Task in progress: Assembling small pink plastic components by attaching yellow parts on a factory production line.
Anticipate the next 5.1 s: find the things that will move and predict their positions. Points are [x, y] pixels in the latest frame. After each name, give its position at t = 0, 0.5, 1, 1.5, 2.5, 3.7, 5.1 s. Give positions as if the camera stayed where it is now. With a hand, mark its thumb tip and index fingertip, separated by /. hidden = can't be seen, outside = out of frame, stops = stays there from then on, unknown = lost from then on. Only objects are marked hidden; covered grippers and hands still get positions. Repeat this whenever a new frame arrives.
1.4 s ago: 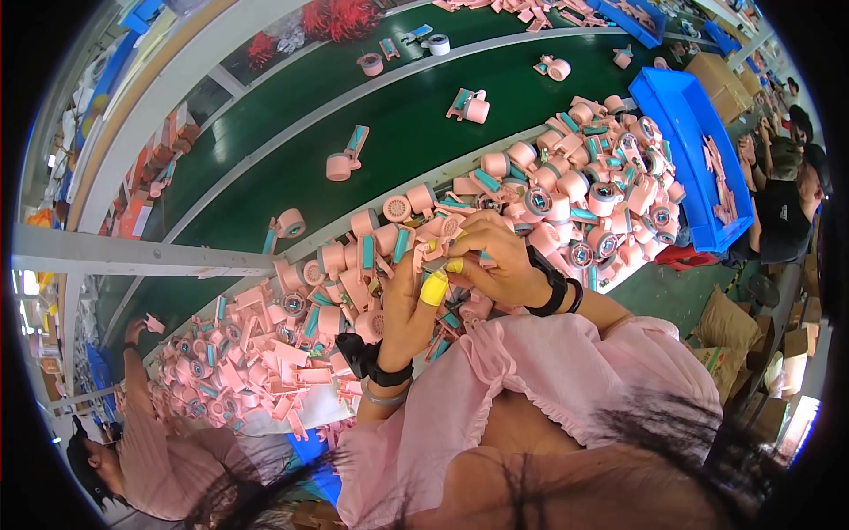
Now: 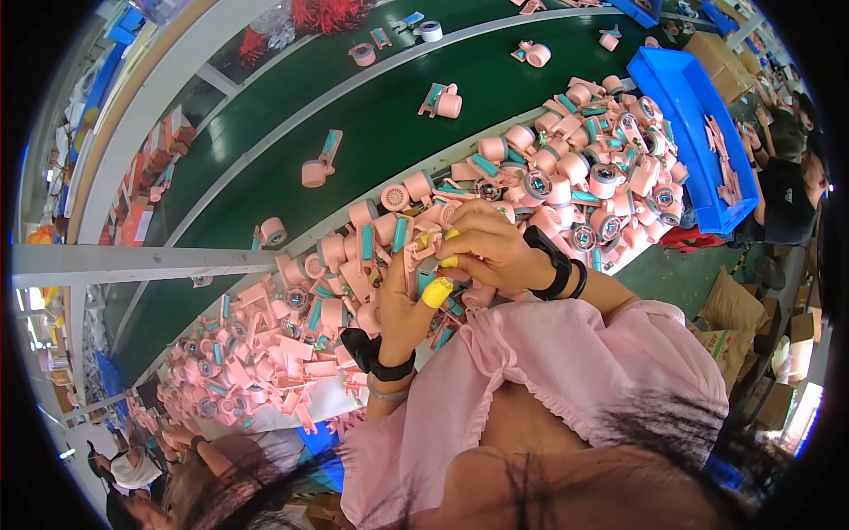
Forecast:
pink handheld fan with teal battery: [431, 269] [430, 266] [428, 268] [417, 254] [289, 154] stops
pink handheld fan with teal battery: [320, 164] [320, 164] [320, 164] [320, 164] [292, 185] hidden [441, 218]
pink handheld fan with teal battery: hidden hidden hidden hidden [413, 251] [452, 276] [440, 271]
left hand: [445, 279]/[425, 237] [437, 270]/[428, 235] [428, 269]/[429, 238] [391, 232]/[406, 221] [290, 184]/[292, 186] [421, 264]/[418, 235] [428, 265]/[421, 233]
right hand: [449, 264]/[444, 255] [451, 257]/[443, 251] [448, 268]/[442, 252] [444, 243]/[428, 233] [415, 236]/[404, 232] [441, 252]/[438, 259] [454, 252]/[443, 245]

